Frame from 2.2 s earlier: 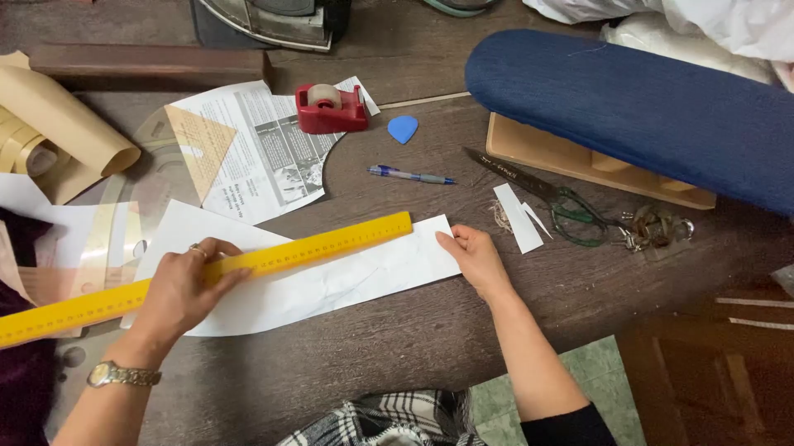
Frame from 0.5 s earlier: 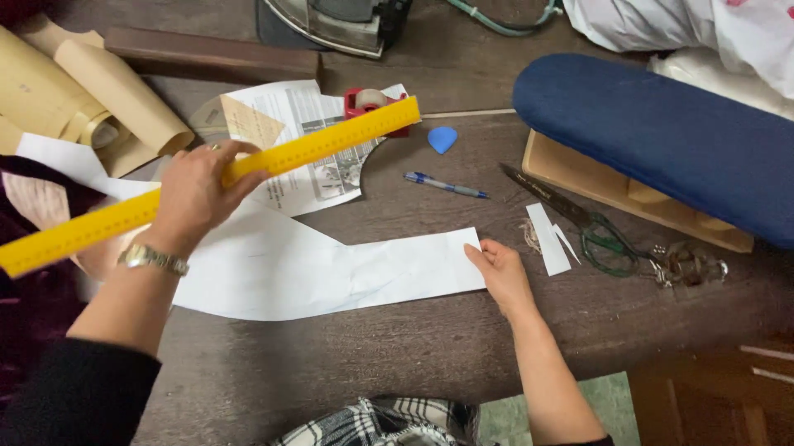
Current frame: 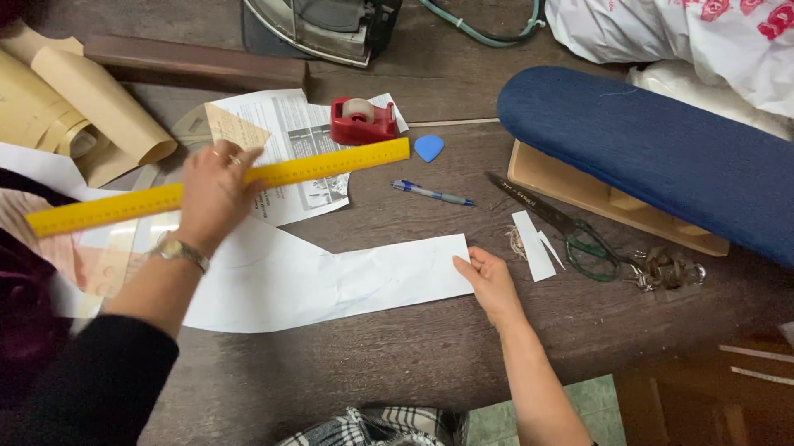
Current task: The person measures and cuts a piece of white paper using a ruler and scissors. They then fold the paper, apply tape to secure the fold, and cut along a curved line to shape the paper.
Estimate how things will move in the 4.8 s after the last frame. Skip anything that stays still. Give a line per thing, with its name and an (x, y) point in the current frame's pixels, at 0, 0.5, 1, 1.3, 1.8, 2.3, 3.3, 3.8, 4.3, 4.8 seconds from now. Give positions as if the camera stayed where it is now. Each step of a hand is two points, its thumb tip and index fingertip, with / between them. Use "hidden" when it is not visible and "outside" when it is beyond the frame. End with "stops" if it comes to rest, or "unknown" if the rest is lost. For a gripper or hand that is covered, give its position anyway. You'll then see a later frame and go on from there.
yellow ruler: (221, 186) (237, 198) stops
white paper pattern piece: (285, 280) (285, 279) (287, 279) (286, 281) (288, 288) (288, 288) (283, 285) (275, 289) (295, 302) (300, 302)
green-handled scissors: (568, 228) (568, 228) (568, 228) (568, 228) (578, 230) (572, 226) (506, 287) (493, 308) (479, 303) (473, 299)
left hand: (265, 184)/(263, 152) (390, 296)/(392, 255) (416, 272)/(409, 232) (417, 262)/(414, 245) (398, 280)/(393, 247) (402, 278)/(396, 261) (342, 197)/(325, 213) (331, 187)/(313, 139) (358, 208)/(337, 174) (364, 213)/(344, 180)
right hand: (454, 258)/(452, 257) (448, 257)/(438, 248) (434, 253)/(417, 252) (425, 266)/(416, 261) (595, 254)/(599, 230) (597, 255)/(602, 232) (497, 311)/(507, 307) (506, 331)/(480, 331) (493, 326)/(465, 324) (486, 320)/(461, 317)

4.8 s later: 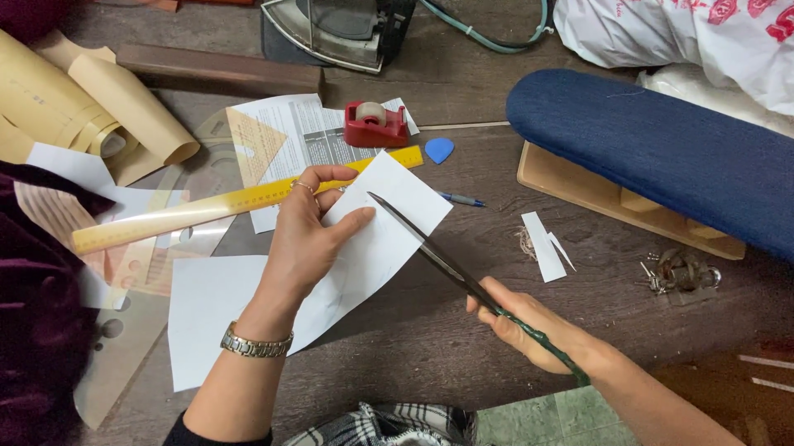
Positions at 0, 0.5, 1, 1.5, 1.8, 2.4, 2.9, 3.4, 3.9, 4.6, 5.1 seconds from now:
white paper pattern piece: (310, 295) (310, 296) (306, 300) (310, 304) (310, 303) (308, 310) (291, 315) (311, 323) (283, 334) (280, 330) (276, 330)
green-handled scissors: (479, 295) (476, 295) (479, 299) (483, 301) (482, 302) (476, 299) (484, 296) (594, 260) (599, 247) (575, 250) (575, 250)
small white paper rectangle: hidden hidden hidden hidden hidden (417, 211) (417, 233) stops
left hand: (372, 209)/(354, 178) (369, 211)/(354, 180) (371, 213)/(355, 185) (375, 217)/(359, 189) (377, 217)/(362, 191) (388, 225)/(372, 197) (387, 233)/(374, 206) (416, 275)/(420, 252) (318, 324)/(318, 302) (341, 358)/(342, 315) (333, 353)/(314, 306)
right hand: (492, 316)/(468, 316) (492, 320)/(469, 319) (489, 318)/(471, 323) (483, 319)/(475, 329) (480, 321)/(480, 332) (480, 319)/(474, 326) (474, 309)/(483, 280) (581, 282)/(596, 257) (604, 272)/(600, 241) (500, 273)/(489, 254) (334, 349)/(328, 305)

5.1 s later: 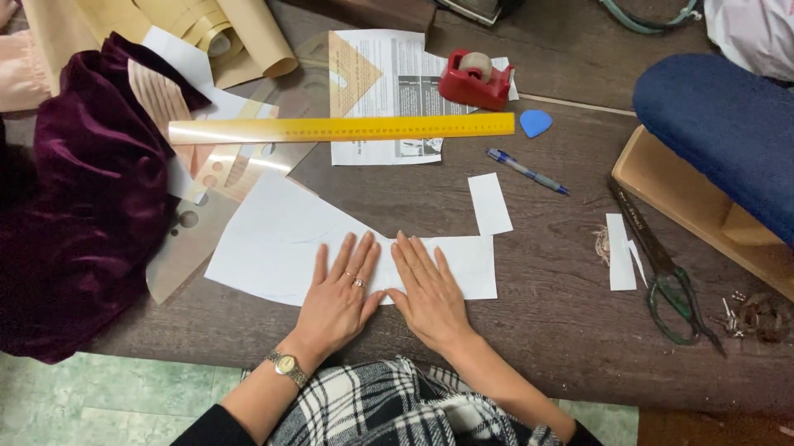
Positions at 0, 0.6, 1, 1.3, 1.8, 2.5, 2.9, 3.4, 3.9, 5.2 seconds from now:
white paper pattern piece: (347, 254) (351, 247) (347, 243) (351, 226) (351, 226) (351, 226) (351, 226) (351, 226) (351, 226) (344, 241)
piece of clear tape: hidden hidden hidden hidden hidden (523, 85) (501, 124) (413, 237) (408, 262) (441, 246)
left hand: (385, 294)/(379, 245) (391, 288)/(394, 240) (396, 287)/(395, 237) (393, 282)/(393, 234) (434, 139)/(446, 86) (478, 92)/(485, 55) (483, 87)/(475, 72) (411, 236)/(406, 242) (406, 254)/(402, 261) (413, 281)/(412, 233)
right hand: (387, 290)/(392, 247) (389, 284)/(403, 237) (398, 267)/(402, 235) (509, 136)/(501, 127) (503, 69)/(501, 71) (528, 83)/(528, 84) (502, 108)/(499, 106) (429, 225)/(420, 198) (417, 260)/(412, 254) (440, 237)/(443, 235)

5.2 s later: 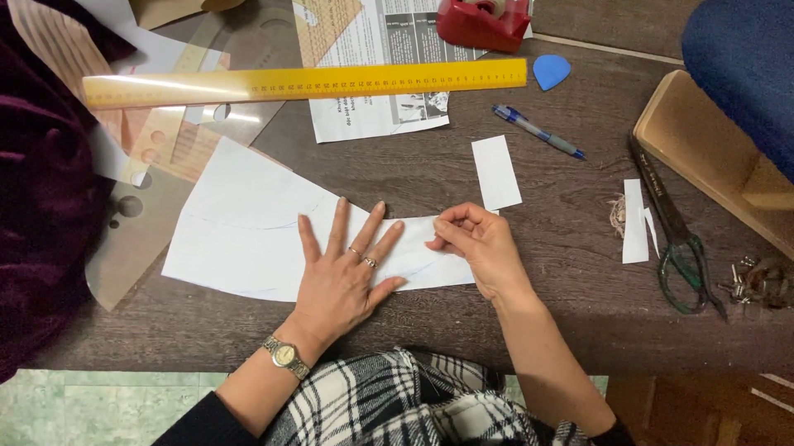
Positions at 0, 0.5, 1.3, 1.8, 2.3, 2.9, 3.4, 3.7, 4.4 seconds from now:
piece of clear tape: (435, 233) (440, 228) (388, 246) (381, 235) (384, 228) stops
left hand: (405, 277)/(401, 222) (404, 266)/(413, 239) (380, 243)/(374, 249) (370, 235)/(367, 244) (373, 234)/(369, 242) (378, 232)/(370, 240) stops
right hand: (434, 223)/(437, 220) (443, 220)/(446, 217) (393, 247)/(395, 241) (389, 237)/(406, 214) (394, 232)/(408, 217) (394, 231)/(408, 217) (393, 229)/(406, 217) (394, 230)/(406, 219) (394, 229)/(401, 223)

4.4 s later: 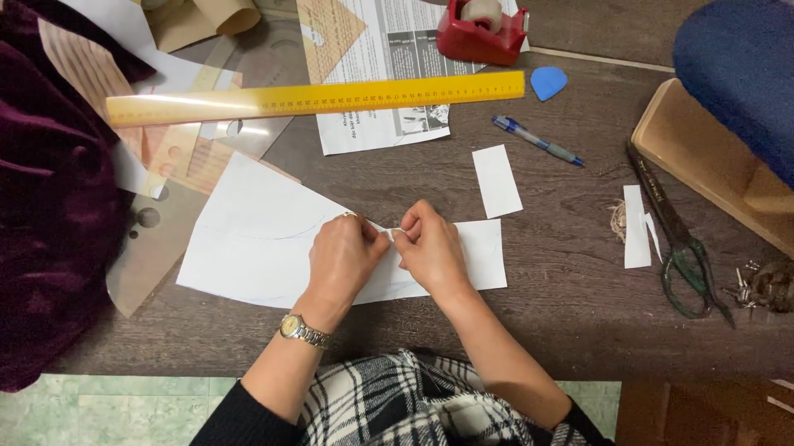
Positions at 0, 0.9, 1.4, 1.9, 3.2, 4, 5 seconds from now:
small white paper rectangle: (498, 181) (498, 181) (498, 181) (498, 181) (498, 181) (498, 181) (518, 187)
left hand: (383, 239)/(372, 247) (379, 259)/(393, 235) (368, 265)/(381, 236) (369, 269)/(381, 236) (391, 278)/(380, 234) (382, 275)/(399, 233) (387, 278)/(410, 231)
right hand: (397, 237)/(404, 231) (408, 234)/(410, 230) (398, 239)/(411, 231) (399, 237)/(408, 234) (400, 245)/(408, 234) (406, 239)/(407, 236) (525, 207)/(533, 194)

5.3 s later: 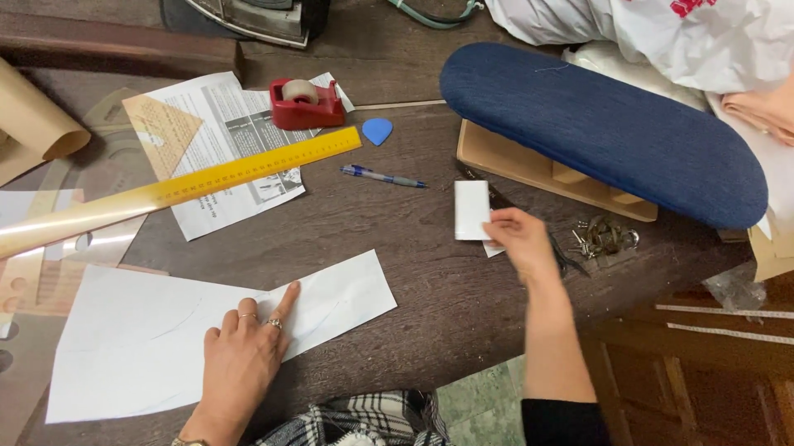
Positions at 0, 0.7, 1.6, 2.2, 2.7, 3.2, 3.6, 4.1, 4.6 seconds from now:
white paper pattern piece: (218, 327) (231, 330) (267, 327) (254, 257) stops
left hand: (285, 333)/(294, 285) (139, 358)/(127, 319) (123, 363)/(113, 362) (240, 260)/(227, 219) (279, 269)/(251, 230) (298, 289)/(245, 229) (305, 298)/(248, 230) (299, 310)/(248, 229) (300, 311)/(246, 228)
right hand: (484, 229)/(486, 219) (374, 259)/(379, 250) (394, 282)/(391, 273) (349, 260)/(343, 230) (284, 327)/(292, 275) (362, 329)/(365, 279) (324, 324)/(320, 285) (296, 325)/(277, 294) (331, 334)/(314, 302)

